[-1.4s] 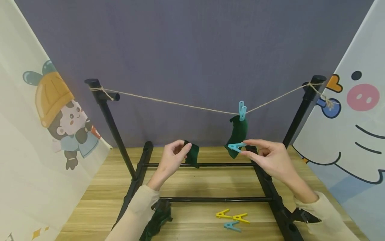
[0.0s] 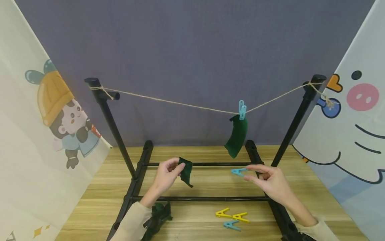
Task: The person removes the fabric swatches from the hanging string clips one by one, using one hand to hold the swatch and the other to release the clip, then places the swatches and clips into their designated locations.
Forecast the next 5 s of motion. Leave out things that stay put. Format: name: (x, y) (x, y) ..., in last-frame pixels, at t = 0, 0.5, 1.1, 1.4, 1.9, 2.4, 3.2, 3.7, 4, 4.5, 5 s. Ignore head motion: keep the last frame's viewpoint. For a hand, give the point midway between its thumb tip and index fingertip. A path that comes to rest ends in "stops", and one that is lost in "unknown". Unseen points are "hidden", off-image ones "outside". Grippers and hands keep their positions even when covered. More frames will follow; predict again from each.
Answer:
dark green fabric swatch: (186, 171) (181, 178) (171, 188) (167, 196) (161, 206) (161, 212) (157, 214) stops
light blue clothespin: (239, 172) (239, 179) (242, 190) (242, 196) (244, 205) (242, 210) (238, 207) stops
left hand: (186, 166) (181, 175) (173, 185) (169, 193) (166, 203) (160, 214) (157, 213) (158, 200) (160, 191) (165, 183) (167, 179)
right hand: (247, 174) (248, 181) (250, 191) (251, 198) (251, 205) (250, 211) (250, 215) (252, 200) (251, 187) (251, 175) (254, 167)

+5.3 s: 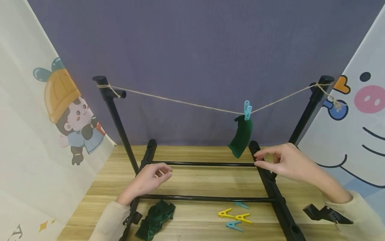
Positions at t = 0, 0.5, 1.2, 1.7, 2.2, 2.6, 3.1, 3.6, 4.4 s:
left hand: (173, 175) (179, 171) (193, 160) (203, 153) (215, 145) (224, 137) (238, 123) (245, 126) (240, 125)
right hand: (258, 162) (259, 152) (263, 136) (264, 120) (260, 103) (251, 103) (249, 103) (250, 105) (253, 105)

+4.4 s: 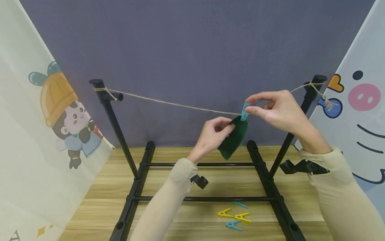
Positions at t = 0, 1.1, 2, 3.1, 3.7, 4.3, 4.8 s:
dark green fabric swatch: (233, 137) (228, 137) (223, 139) (217, 145) (213, 147) (208, 152) (200, 152)
light blue clothespin: (245, 112) (247, 103) (246, 109) (240, 126) (238, 132) (241, 140) (241, 148)
left hand: (236, 125) (231, 124) (226, 127) (220, 134) (216, 136) (210, 141) (200, 143)
right hand: (249, 105) (257, 97) (256, 105) (247, 123) (244, 130) (247, 139) (245, 147)

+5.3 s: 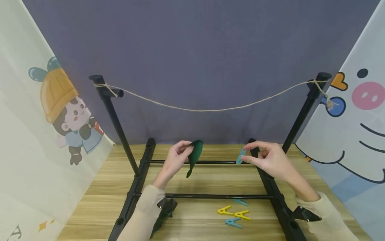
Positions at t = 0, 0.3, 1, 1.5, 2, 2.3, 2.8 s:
dark green fabric swatch: (195, 156) (193, 160) (188, 175) (181, 186) (175, 195) (172, 204) (168, 212)
light blue clothespin: (241, 157) (241, 163) (243, 179) (242, 193) (242, 198) (241, 202) (240, 209)
left hand: (195, 147) (192, 151) (188, 167) (181, 179) (177, 186) (175, 195) (169, 210)
right hand: (245, 156) (245, 162) (248, 178) (248, 192) (249, 198) (249, 202) (248, 210)

